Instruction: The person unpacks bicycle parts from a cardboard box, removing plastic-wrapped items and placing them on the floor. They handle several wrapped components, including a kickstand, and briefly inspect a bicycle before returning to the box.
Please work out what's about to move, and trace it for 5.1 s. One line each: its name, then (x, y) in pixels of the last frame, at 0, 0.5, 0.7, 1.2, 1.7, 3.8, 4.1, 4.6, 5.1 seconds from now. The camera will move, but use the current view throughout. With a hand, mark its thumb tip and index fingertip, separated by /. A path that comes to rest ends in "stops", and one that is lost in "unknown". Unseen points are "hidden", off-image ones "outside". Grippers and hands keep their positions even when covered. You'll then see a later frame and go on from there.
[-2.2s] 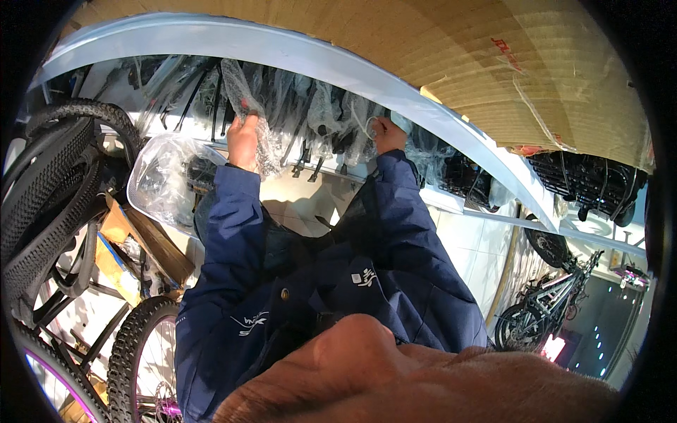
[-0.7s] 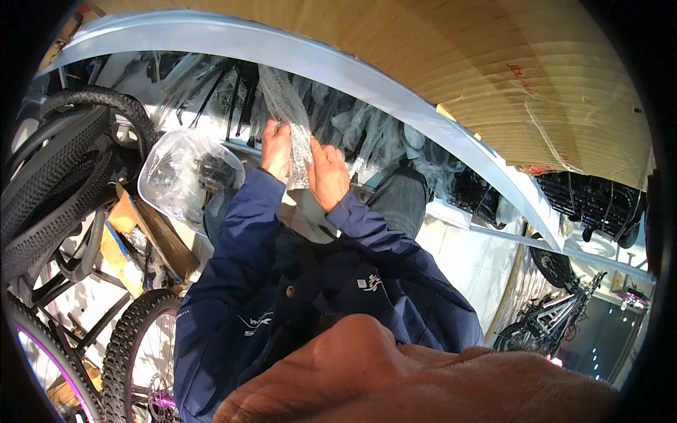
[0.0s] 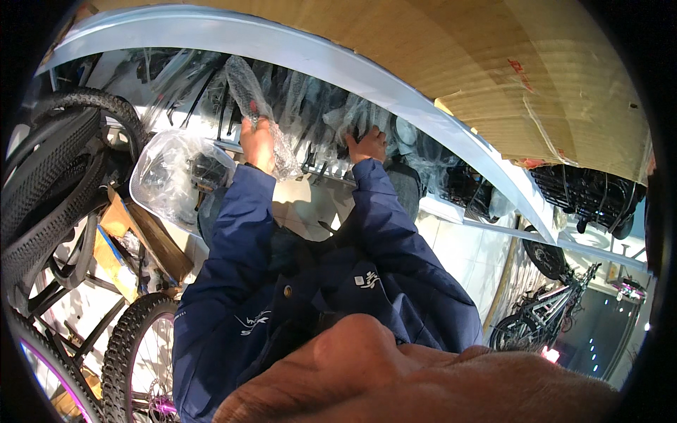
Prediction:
bundle of bubble-wrapped parts: (259, 116) (267, 117) (271, 120) (282, 120) (267, 124) (273, 122) (274, 123) (274, 123) (272, 118)
left hand: (263, 116)/(260, 110) (273, 119)/(269, 111) (275, 119)/(273, 113) (281, 119)/(275, 109) (267, 123)/(258, 117) (280, 120)/(263, 104) (281, 121)/(262, 107) (279, 119)/(260, 111) (271, 110)/(248, 111)
right hand: (354, 137)/(380, 128) (364, 128)/(373, 130) (375, 132)/(384, 131) (291, 150)/(293, 127) (335, 133)/(353, 131) (373, 138)/(387, 128) (367, 137)/(388, 124) (358, 137)/(359, 123) (303, 154)/(301, 128)

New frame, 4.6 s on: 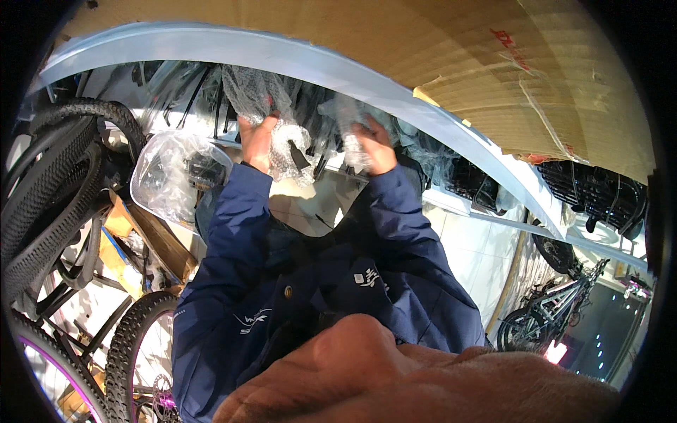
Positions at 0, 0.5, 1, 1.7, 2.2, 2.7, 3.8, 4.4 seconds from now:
bundle of bubble-wrapped parts: (270, 118) (265, 114) (223, 114) (219, 121) (217, 119) (222, 117) stops
left hand: (274, 114)/(255, 107) (264, 106)/(243, 108) (229, 107)/(202, 115) (215, 110)/(195, 131) (214, 107)/(193, 129) (218, 108)/(194, 128) (217, 110)/(199, 124) (217, 111)/(202, 125)
right hand: (355, 129)/(357, 114) (299, 149)/(295, 122) (290, 146)/(290, 125) (316, 110)/(309, 116) (283, 119)/(290, 113) (346, 133)/(360, 135) (299, 117)/(310, 119) (292, 149)/(302, 147)

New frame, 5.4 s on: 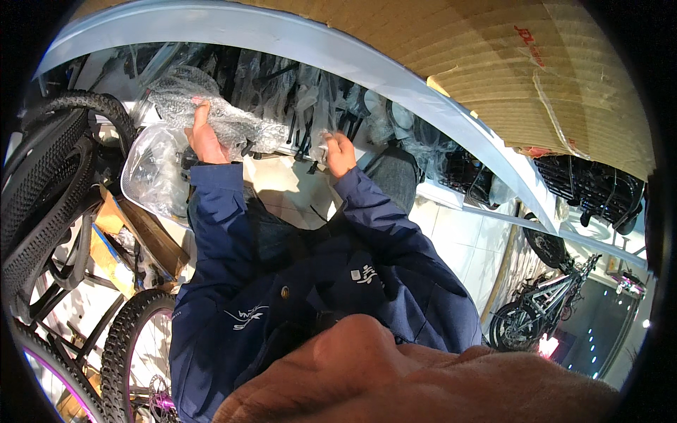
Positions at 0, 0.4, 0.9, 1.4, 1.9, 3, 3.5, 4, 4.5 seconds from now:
bundle of bubble-wrapped parts: (212, 111) (213, 110) (212, 110) (216, 107) (217, 107) (240, 91) (256, 148) (186, 223) hidden
left hand: (206, 102)/(190, 122) (206, 103)/(191, 121) (207, 104)/(191, 117) (213, 104)/(191, 111) (212, 103)/(191, 119) (255, 101)/(230, 82) (269, 146)/(252, 121) (223, 255)/(184, 189) unknown
right hand: (327, 135)/(323, 135) (330, 122)/(322, 125) (339, 131)/(349, 127) (340, 141)/(349, 138) (354, 132)/(351, 138) (276, 144)/(273, 128) (344, 193)/(331, 151) unknown

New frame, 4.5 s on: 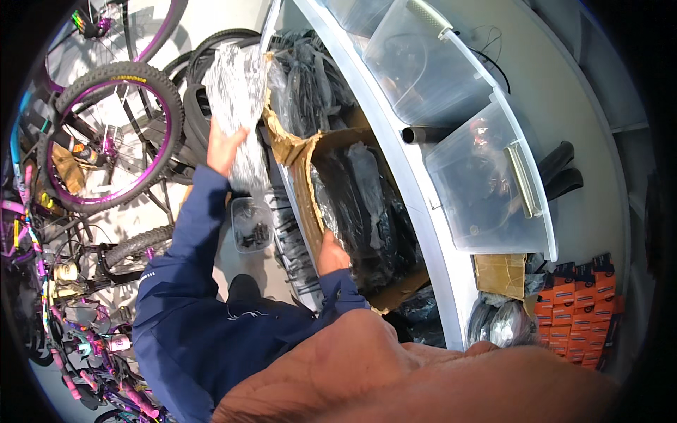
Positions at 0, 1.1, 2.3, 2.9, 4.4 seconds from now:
bundle of bubble-wrapped parts: (238, 111) (323, 1) hidden hidden hidden
left hand: (245, 129)/(232, 106) outside (247, 267)/(246, 263) (240, 297)/(239, 295) (241, 328)/(240, 329)
right hand: (323, 244)/(328, 233) (324, 255)/(330, 251) (292, 266)/(292, 256) (258, 278)/(259, 276) (235, 237)/(239, 239)

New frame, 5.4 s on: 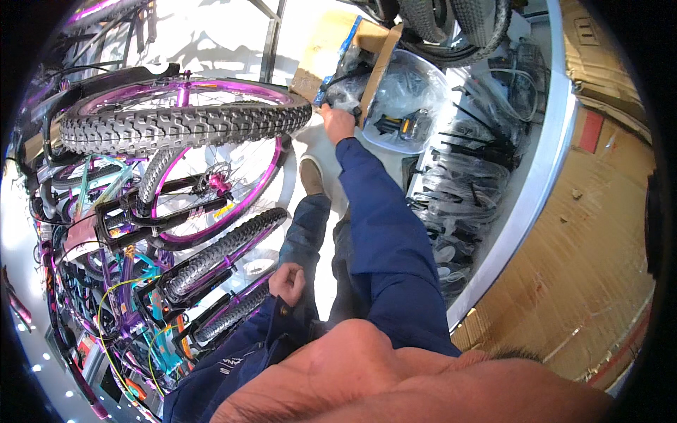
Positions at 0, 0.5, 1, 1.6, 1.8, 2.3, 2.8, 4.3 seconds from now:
small cardboard box with blue tape: (344, 69) (332, 113) (331, 175) (334, 208) (333, 202) (345, 213) (342, 204) (353, 209)
bundle of plastic-wrapped kickstands: (343, 97) (343, 97) (343, 97) (343, 97) (343, 97) (343, 97) (343, 97) (356, 194)
left hand: (301, 272)/(300, 271) (298, 282)/(298, 280) (293, 289)/(292, 284) (319, 213)/(320, 201) (321, 197)/(330, 189) (312, 214)/(316, 212) (304, 201)/(294, 188) (341, 209)/(351, 206)
right hand: (324, 114)/(329, 114) (337, 173)/(335, 169) (331, 230)/(331, 226) (361, 200)/(375, 189) (372, 185)/(385, 182) (388, 200)/(393, 197) (394, 195)/(399, 193) (351, 231)/(352, 212)

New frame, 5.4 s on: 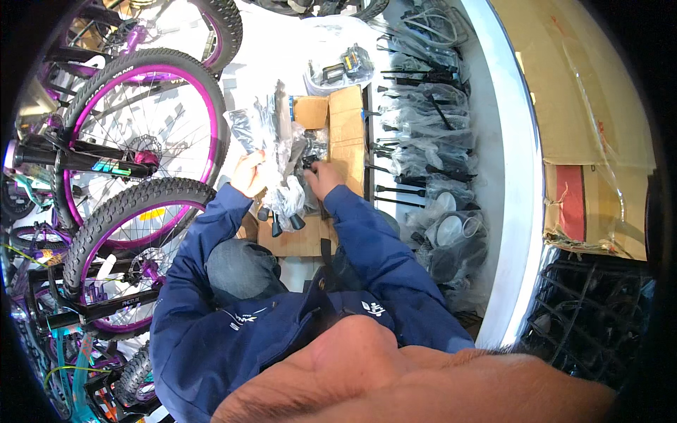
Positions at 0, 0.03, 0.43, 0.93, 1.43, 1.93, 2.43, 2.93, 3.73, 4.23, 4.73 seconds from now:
small cardboard box with blue tape: (305, 169) (305, 169) (305, 169) (305, 169) (305, 169) (305, 169) (305, 169) (304, 165) (291, 167) stops
bundle of plastic-wrapped kickstands: (275, 159) (274, 159) (281, 159) (299, 154) (301, 164) (382, 161) (431, 159) (420, 149) stops
black kickstand: hidden hidden hidden hidden hidden hidden (323, 181) (317, 182) (451, 175) (450, 173) (445, 180)
left hand: (263, 155)/(273, 144) (263, 155)/(273, 143) (269, 159)/(276, 138) (292, 162)/(290, 141) (290, 162)/(285, 153) (274, 145)/(281, 137) (284, 152)/(290, 146) (296, 200)/(293, 196) (263, 181)/(256, 171) (280, 187)/(271, 171) (270, 170)/(268, 159)
right hand: (304, 175)/(310, 174) (300, 173)/(305, 172) (304, 145)/(298, 140) (294, 153)/(292, 138) (280, 168)/(292, 136) (392, 142)/(394, 134) (446, 161)/(451, 172) (314, 161)/(319, 161) (453, 166)/(474, 175) (443, 162)/(455, 163) (302, 190)/(310, 182)

